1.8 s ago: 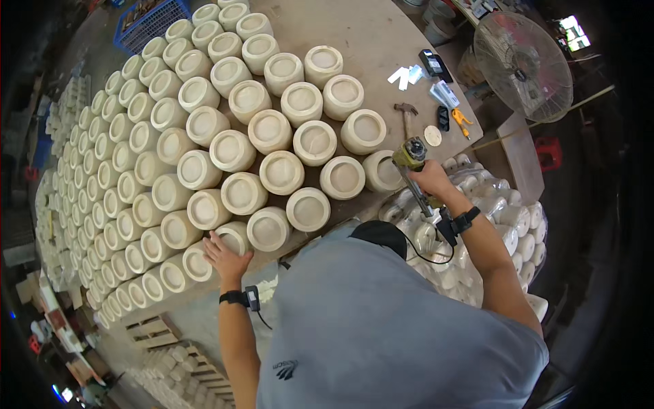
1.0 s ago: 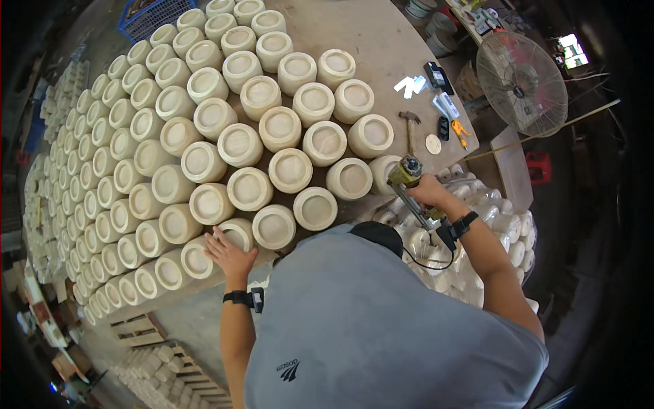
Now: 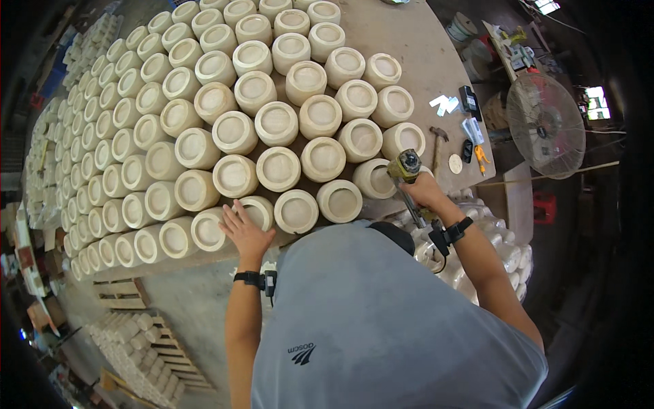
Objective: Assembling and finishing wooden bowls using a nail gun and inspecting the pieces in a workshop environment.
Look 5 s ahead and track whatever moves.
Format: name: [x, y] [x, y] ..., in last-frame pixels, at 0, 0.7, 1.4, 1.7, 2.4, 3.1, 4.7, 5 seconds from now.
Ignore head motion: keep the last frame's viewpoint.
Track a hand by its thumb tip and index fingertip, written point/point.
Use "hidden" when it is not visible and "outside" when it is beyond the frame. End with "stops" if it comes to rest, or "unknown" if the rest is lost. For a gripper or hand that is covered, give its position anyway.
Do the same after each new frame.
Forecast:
yellow-green pneumatic nail gun: [407, 174] [398, 169] [381, 127] [375, 140] [374, 144] [429, 137] [410, 108] [410, 109]
right hand: [400, 187]/[410, 192] [393, 183]/[404, 191] [380, 139]/[392, 145] [376, 152]/[389, 156] [373, 155]/[387, 158] [423, 146]/[430, 153] [408, 112]/[418, 122] [405, 116]/[415, 124]

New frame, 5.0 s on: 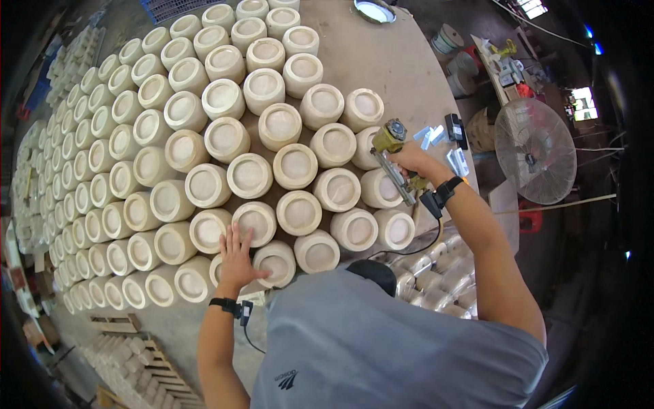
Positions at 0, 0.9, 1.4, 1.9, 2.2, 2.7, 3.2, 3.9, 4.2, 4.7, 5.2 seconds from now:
yellow-green pneumatic nail gun: [391, 149] [388, 98] [381, 105] [353, 87] [347, 93] [346, 97] [313, 100] [301, 113] [317, 127] [325, 142] [322, 157]
right hand: [386, 158]/[396, 166] [381, 102]/[388, 109] [373, 111]/[381, 116] [343, 93]/[355, 100] [340, 99]/[351, 106] [337, 106]/[347, 111] [305, 110]/[323, 117] [296, 128]/[310, 130] [310, 141]/[328, 145] [320, 158]/[334, 161] [319, 170]/[337, 177]

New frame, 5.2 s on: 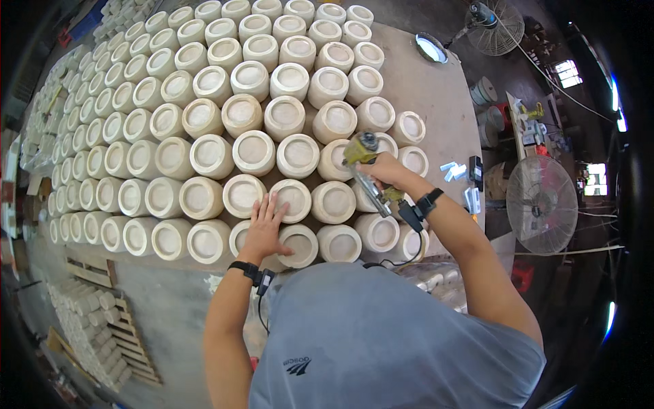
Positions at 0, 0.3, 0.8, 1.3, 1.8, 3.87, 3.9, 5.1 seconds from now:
yellow-green pneumatic nail gun: [364, 160] [412, 180] [393, 213] [357, 219] [373, 215] [369, 187] stops
silver strip of nails: [448, 167] [448, 167] [448, 167] [448, 167] [448, 167] [447, 174] [447, 174] [358, 213]
left hand: [290, 253]/[287, 203] [288, 255]/[285, 206] [316, 253]/[312, 241] [337, 262]/[342, 251] [346, 278]/[350, 270] [323, 271]/[319, 267] [325, 270]/[320, 266] [305, 283]/[310, 278]
right hand: [360, 169]/[374, 180] [404, 184]/[408, 193] [389, 217]/[376, 217] [352, 222]/[337, 223] [372, 215]/[361, 208] [424, 185]/[425, 186] [426, 185]/[427, 186] [350, 211]/[345, 199]

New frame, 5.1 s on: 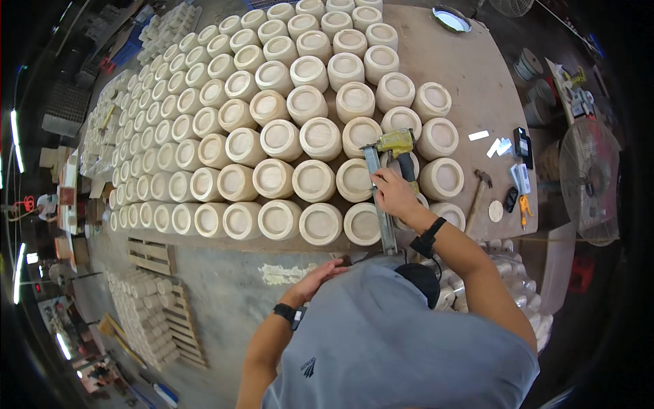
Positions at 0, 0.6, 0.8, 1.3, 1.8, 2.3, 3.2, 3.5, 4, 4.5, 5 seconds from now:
yellow-green pneumatic nail gun: [392, 164] [392, 164] [393, 163] [387, 152] [338, 165] [285, 176] [263, 234] [256, 241] [271, 223] [285, 217] [309, 169]
left hand: [333, 264]/[343, 262] [337, 262]/[346, 260] [337, 263]/[345, 260] [337, 254]/[343, 248] [333, 243]/[310, 218] [300, 240]/[282, 229] [285, 243]/[278, 237] [276, 268]/[248, 260] [295, 236]/[285, 227] [309, 239]/[290, 223] [308, 249]/[300, 237]
right hand: [379, 191]/[373, 178] [383, 184]/[382, 168] [401, 175]/[409, 155] [394, 169]/[392, 160] [358, 146]/[359, 145] [302, 151]/[305, 153] [293, 239]/[275, 224] [311, 242]/[277, 224] [310, 235]/[286, 211] [336, 239]/[302, 233] [337, 220]/[315, 210]

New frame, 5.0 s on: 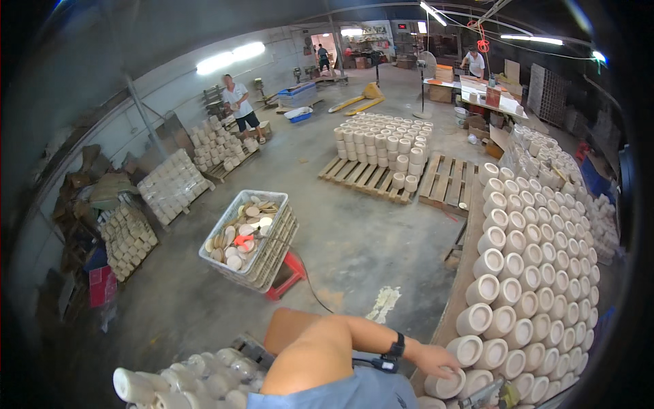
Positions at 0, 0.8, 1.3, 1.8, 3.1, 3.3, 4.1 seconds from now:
left hand: [446, 378]/[454, 372] [398, 328]/[399, 325] [389, 297]/[389, 296] [368, 245]/[366, 248] [277, 181]/[276, 188] [264, 177]/[263, 184] [257, 154]/[257, 157]
right hand: [452, 404]/[465, 388] [458, 371]/[465, 365] [477, 331]/[481, 331] [431, 232]/[436, 235] [305, 161]/[307, 164] [294, 156]/[295, 158] [278, 143]/[281, 146]

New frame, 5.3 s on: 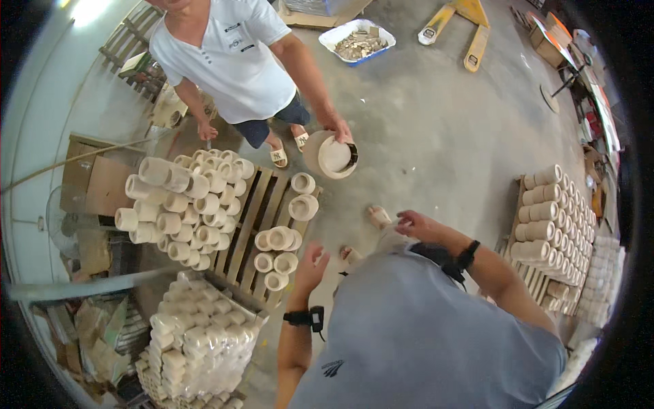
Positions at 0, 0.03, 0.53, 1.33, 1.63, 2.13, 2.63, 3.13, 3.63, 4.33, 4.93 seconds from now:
cracked wooden bowl: [330, 154] [330, 154] [328, 168] [344, 184] [312, 190] [312, 208] [335, 217] [333, 202] [319, 219] [315, 203] [337, 143]
left hand: [329, 255]/[319, 243] [327, 253]/[316, 241] [308, 227]/[291, 217] [346, 215]/[313, 182] [322, 213]/[281, 192] [303, 217]/[284, 200] [306, 207]/[321, 198] [321, 231]/[310, 200] [290, 249]/[303, 223] [295, 223]/[288, 208] [304, 233]/[305, 227]
right hand: [400, 232]/[400, 224] [394, 222]/[394, 216] [335, 187]/[334, 185] [362, 206]/[362, 161] [353, 204]/[332, 151] [333, 202]/[306, 174] [346, 218]/[307, 179] [346, 207]/[333, 163] [348, 223]/[313, 175] [334, 199]/[308, 166] [359, 114]/[326, 136]

